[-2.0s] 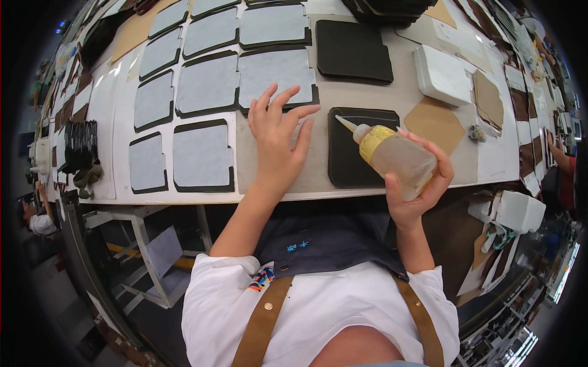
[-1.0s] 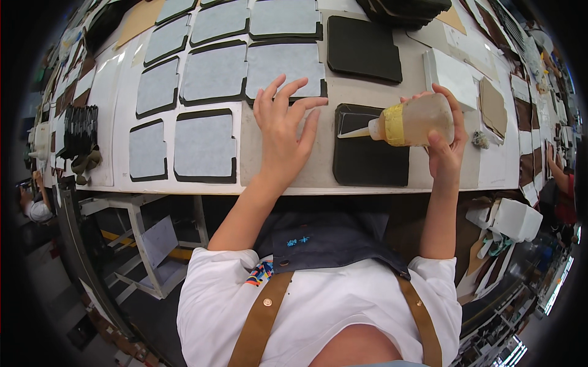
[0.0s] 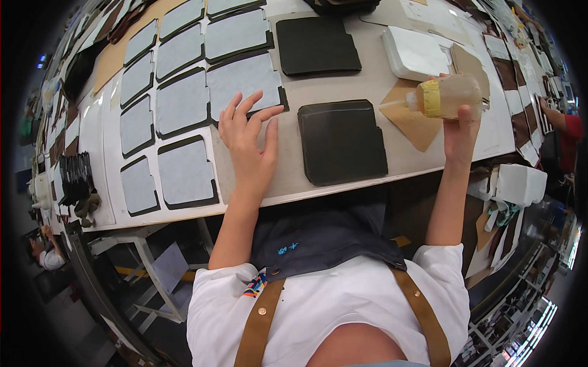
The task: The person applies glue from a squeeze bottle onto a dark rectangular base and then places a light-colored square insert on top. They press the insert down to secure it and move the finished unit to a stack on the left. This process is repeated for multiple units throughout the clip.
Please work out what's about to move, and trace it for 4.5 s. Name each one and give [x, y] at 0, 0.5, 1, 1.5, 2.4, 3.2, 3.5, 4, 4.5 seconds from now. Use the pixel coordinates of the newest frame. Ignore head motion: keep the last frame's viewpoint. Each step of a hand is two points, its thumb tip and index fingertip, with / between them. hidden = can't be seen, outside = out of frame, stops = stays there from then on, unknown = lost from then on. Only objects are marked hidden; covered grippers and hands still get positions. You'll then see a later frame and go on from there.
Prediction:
glue squeeze bottle with yellow band: [445, 97] [442, 103] [445, 120] [451, 134] [455, 158] [426, 215] [403, 220] [443, 178] [451, 177]
right hand: [465, 105]/[459, 75] [455, 114]/[454, 74] [458, 134]/[459, 85] [463, 150]/[463, 97] [475, 172]/[466, 126] [413, 235]/[459, 210] [379, 246]/[437, 217] [465, 201]/[458, 165] [471, 195]/[467, 171]

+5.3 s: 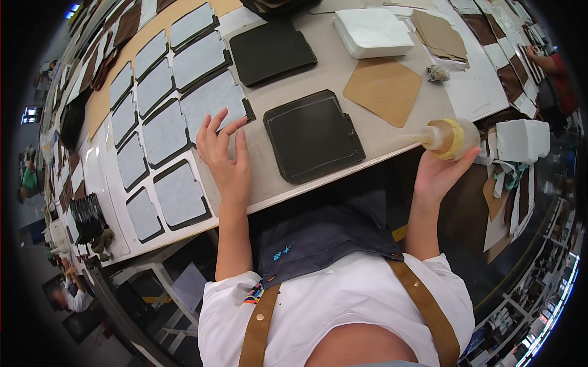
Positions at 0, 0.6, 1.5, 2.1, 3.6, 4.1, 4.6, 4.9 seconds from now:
glue squeeze bottle with yellow band: [450, 139] [440, 103] stops
thin white square insert: [375, 29] [375, 29] [371, 28] [307, 105] [313, 135] stops
left hand: [242, 133]/[245, 122] [245, 133]/[247, 122] [278, 125]/[284, 114] [293, 113]/[309, 100] [296, 151]/[285, 133] stops
right hand: [481, 153]/[463, 123] [462, 107]/[475, 101] [388, 26]/[387, 30] [320, 168]/[307, 154] [335, 119]/[344, 117] [336, 118]/[344, 108] [340, 119]/[336, 105] [341, 119]/[339, 108]

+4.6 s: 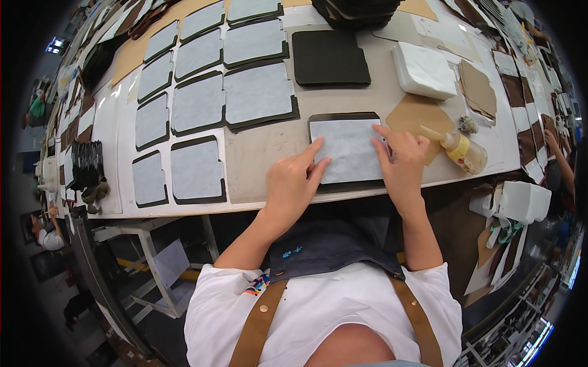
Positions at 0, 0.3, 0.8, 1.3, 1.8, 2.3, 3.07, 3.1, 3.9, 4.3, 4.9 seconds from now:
left hand: [325, 162]/[321, 139] [326, 162]/[322, 139] [322, 163]/[320, 142] [317, 163]/[314, 140] [293, 154]/[299, 137] [299, 166]/[303, 150] [287, 171]/[316, 161] [286, 171]/[316, 160] [311, 175]/[318, 163] [314, 182]/[319, 162] [284, 173]/[315, 162]
right hand: [377, 142]/[377, 129] [377, 142]/[378, 132] [377, 142]/[378, 132] [378, 141]/[379, 132] [386, 142]/[390, 126] [335, 189]/[331, 172] [329, 186]/[329, 175] [328, 185]/[329, 176] [337, 178]/[338, 172] [337, 179]/[338, 173] [344, 189]/[328, 172]

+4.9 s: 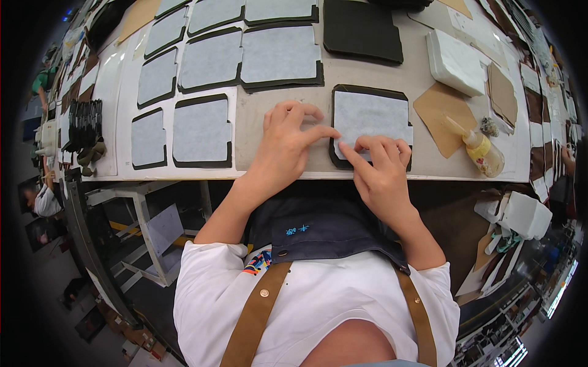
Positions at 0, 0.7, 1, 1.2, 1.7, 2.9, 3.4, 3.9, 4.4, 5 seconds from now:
dark rectangular base: [370, 128] [370, 128] [370, 128] [370, 128] [370, 128] [370, 128] [370, 128] [370, 129] [365, 138] [153, 75]
thin white square insert: [370, 126] [370, 126] [370, 126] [370, 126] [370, 126] [370, 126] [370, 126] [369, 128] [365, 136] [152, 75]
left hand: [298, 143]/[334, 135] [304, 141]/[333, 133] [316, 152]/[344, 151] [306, 155]/[339, 154] [345, 185]/[369, 146] [340, 132]/[351, 101] [342, 186]/[357, 169] [323, 165]/[333, 162] [332, 125]/[332, 127] [126, 88]/[130, 86]
right hand: [360, 168]/[347, 148] [392, 157]/[379, 139] [402, 164]/[387, 149] [401, 169]/[387, 157] [417, 173]/[415, 148] [380, 148]/[405, 97] [383, 174]/[392, 167] [385, 170]/[392, 168] [379, 180]/[385, 178] [411, 149]/[411, 137]

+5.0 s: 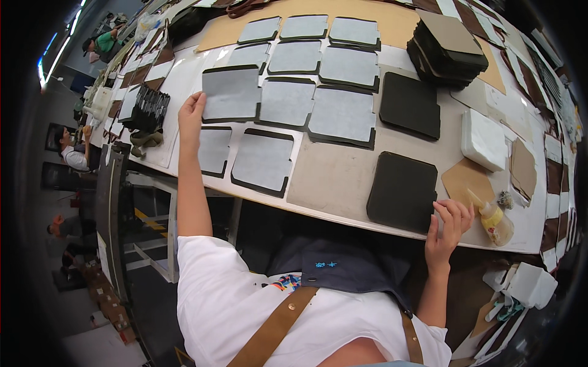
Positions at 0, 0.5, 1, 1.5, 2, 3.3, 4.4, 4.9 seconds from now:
glue squeeze bottle with yellow band: [496, 223] [496, 223] [496, 223] [505, 231] [501, 228] [466, 209] [436, 168] [432, 175]
dark rectangular base: [231, 94] [212, 147] stops
thin white square insert: [231, 94] [212, 147] stops
left hand: [203, 95]/[207, 94] [192, 141]/[194, 139] [286, 114]/[292, 106] [433, 207]/[441, 192] [386, 208]/[398, 197] unknown
right hand: [434, 214]/[436, 204] [453, 212]/[455, 201] [511, 240]/[515, 231] [514, 238]/[512, 231] [497, 241]/[512, 221] [455, 224]/[489, 213] [454, 182]/[472, 147] [451, 187]/[461, 148]

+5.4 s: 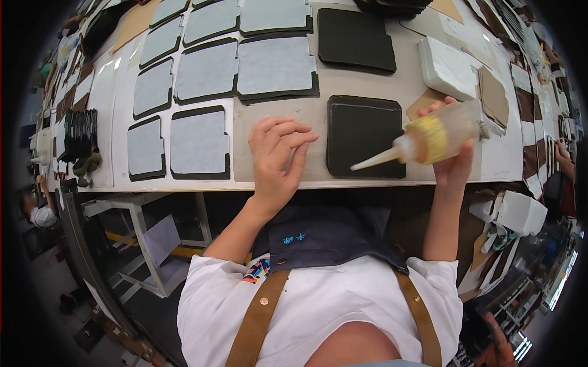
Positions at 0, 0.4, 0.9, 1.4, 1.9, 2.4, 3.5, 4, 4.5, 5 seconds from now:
glue squeeze bottle with yellow band: [438, 135] [473, 112] [466, 109] [466, 126] [469, 139] [465, 142] [448, 221] [430, 225] [388, 224] [471, 172]
right hand: [471, 143]/[446, 96] [499, 123]/[485, 91] [487, 121]/[479, 85] [487, 146]/[481, 95] [488, 159]/[486, 107] [485, 165]/[481, 109] [446, 238]/[477, 219] [411, 242]/[463, 229] [368, 252]/[435, 220] [486, 191]/[487, 181]

